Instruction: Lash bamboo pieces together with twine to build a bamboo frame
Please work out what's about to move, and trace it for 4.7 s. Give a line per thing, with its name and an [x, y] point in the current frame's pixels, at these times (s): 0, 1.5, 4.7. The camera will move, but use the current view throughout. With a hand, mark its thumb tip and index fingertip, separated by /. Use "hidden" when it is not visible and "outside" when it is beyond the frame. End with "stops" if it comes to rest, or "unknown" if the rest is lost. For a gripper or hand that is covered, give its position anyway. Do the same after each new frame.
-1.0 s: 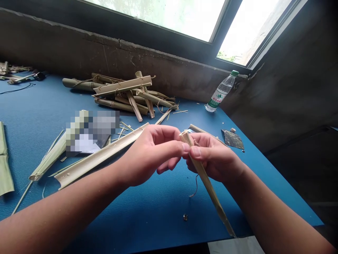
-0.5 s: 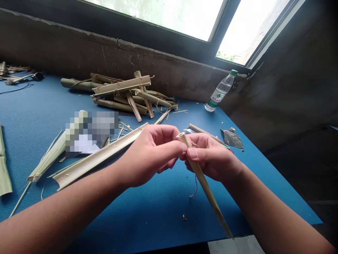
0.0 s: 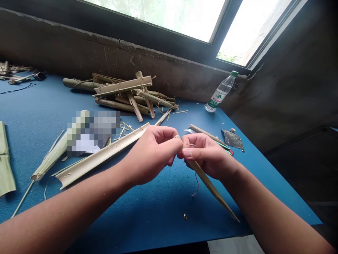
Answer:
tapered hollow bamboo tube: [206, 181] [156, 132] [159, 155]
short piece of twine: [196, 179] [192, 145] [192, 145]
left hand: [180, 149]/[180, 157] [158, 95]/[164, 103] [172, 126]/[174, 135]
right hand: [182, 153]/[192, 155] [192, 126]/[181, 134] [209, 148]/[210, 143]

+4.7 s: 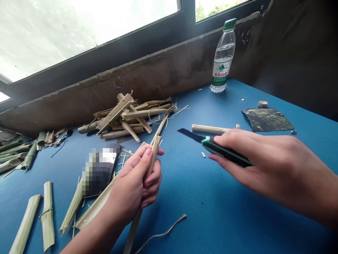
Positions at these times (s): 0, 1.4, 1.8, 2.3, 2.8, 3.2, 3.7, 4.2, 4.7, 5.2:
tapered hollow bamboo tube: [144, 194] [149, 182] [144, 195] [138, 207] [143, 209] [145, 208] [146, 214] [148, 222] stops
short piece of twine: [161, 234] outside outside hidden hidden hidden [169, 180] hidden hidden hidden
green and black utility knife: [224, 151] [235, 151] stops
left hand: [155, 147]/[163, 155] [155, 151]/[160, 163] [155, 150]/[163, 162] [172, 170]/[167, 175] [173, 164]/[167, 183] [174, 164]/[171, 187] [173, 163]/[171, 190] [180, 176]/[171, 188] [174, 168]/[171, 189] [173, 173]/[168, 194]
right hand: [219, 158]/[217, 150] outside outside [160, 173]/[165, 178] [165, 192]/[171, 174] [165, 184]/[172, 180] [169, 180]/[175, 176] [169, 187]/[178, 177] [169, 192]/[175, 183] [166, 192]/[174, 181]

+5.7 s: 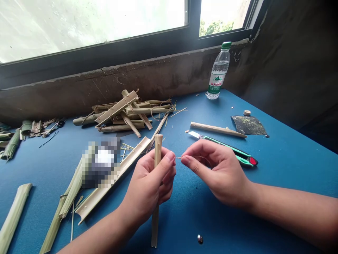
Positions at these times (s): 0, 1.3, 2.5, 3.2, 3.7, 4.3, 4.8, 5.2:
tapered hollow bamboo tube: [156, 190] [157, 189] [158, 188] [158, 189] [156, 189] [160, 184] [160, 184] [163, 192]
short piece of twine: [203, 159] [180, 164] [180, 165] [195, 190] [186, 182] [187, 181] [197, 200] [197, 188]
left hand: [174, 151]/[170, 166] [179, 158]/[174, 171] [180, 154]/[176, 174] [185, 159]/[178, 173] [177, 149]/[169, 184] [181, 159]/[178, 177] [183, 159]/[178, 177] [168, 149]/[181, 177]
right hand: [176, 164]/[183, 161] [179, 165]/[181, 165] [179, 166]/[181, 168] [178, 171]/[182, 169] [179, 169]/[183, 172] [178, 171]/[182, 168] [178, 174]/[183, 167] [186, 158]/[191, 160]

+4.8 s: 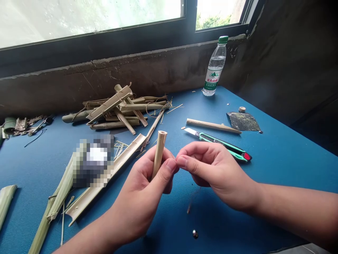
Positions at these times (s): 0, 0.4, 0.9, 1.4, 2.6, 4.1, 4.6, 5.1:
tapered hollow bamboo tube: [154, 182] [157, 191] [169, 184] [169, 181] [169, 178] [156, 196] [167, 176] [170, 165]
short piece of twine: [192, 198] [192, 185] [207, 164] [205, 162] [201, 170] [193, 189] [198, 167] [196, 160]
left hand: [178, 156]/[173, 174] [163, 146]/[176, 174] [176, 156]/[183, 184] [177, 157]/[182, 185] [179, 156]/[184, 181] [175, 150]/[177, 174] [180, 137]/[180, 157] [178, 137]/[178, 156]
right hand: [173, 171]/[178, 164] [181, 155]/[186, 157] [181, 161]/[197, 165] [182, 162]/[196, 163] [174, 166]/[185, 161] [178, 151]/[179, 151] [185, 129]/[184, 135] [181, 138]/[182, 141]

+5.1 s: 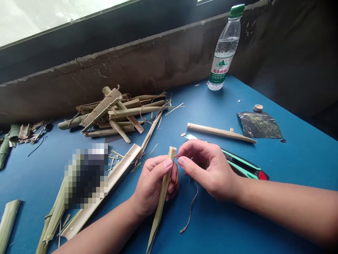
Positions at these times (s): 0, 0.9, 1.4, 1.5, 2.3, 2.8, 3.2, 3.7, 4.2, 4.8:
tapered hollow bamboo tube: [162, 199] [165, 195] [169, 193] [167, 192] [169, 192] [167, 190] [168, 190] [167, 189] [167, 193] [166, 192]
short piece of twine: [195, 192] [198, 189] [198, 188] [197, 188] [192, 189] [190, 186] [197, 189] [201, 192] [197, 192] [189, 191]
left hand: [173, 158]/[174, 182] [177, 160]/[179, 182] [176, 158]/[181, 180] [172, 156]/[180, 177] [176, 158]/[182, 178] [176, 158]/[178, 178] [177, 157]/[181, 178] [174, 156]/[179, 178] [181, 161]/[180, 180] [182, 162]/[186, 177]
right hand: [177, 160]/[178, 161] [175, 162]/[182, 162] [175, 161]/[182, 160] [174, 164]/[181, 152] [179, 158]/[182, 152] [179, 158]/[181, 161] [179, 155]/[181, 162] [178, 160]/[182, 159] [175, 165]/[179, 157] [177, 160]/[179, 158]

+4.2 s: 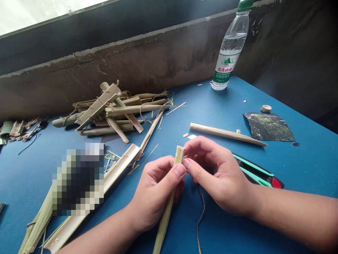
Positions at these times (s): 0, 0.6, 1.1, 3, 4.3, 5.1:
short piece of twine: [203, 201] [195, 200] [192, 212] hidden hidden hidden
left hand: [185, 164]/[183, 185] [187, 165]/[191, 183] [173, 156]/[183, 191] unknown

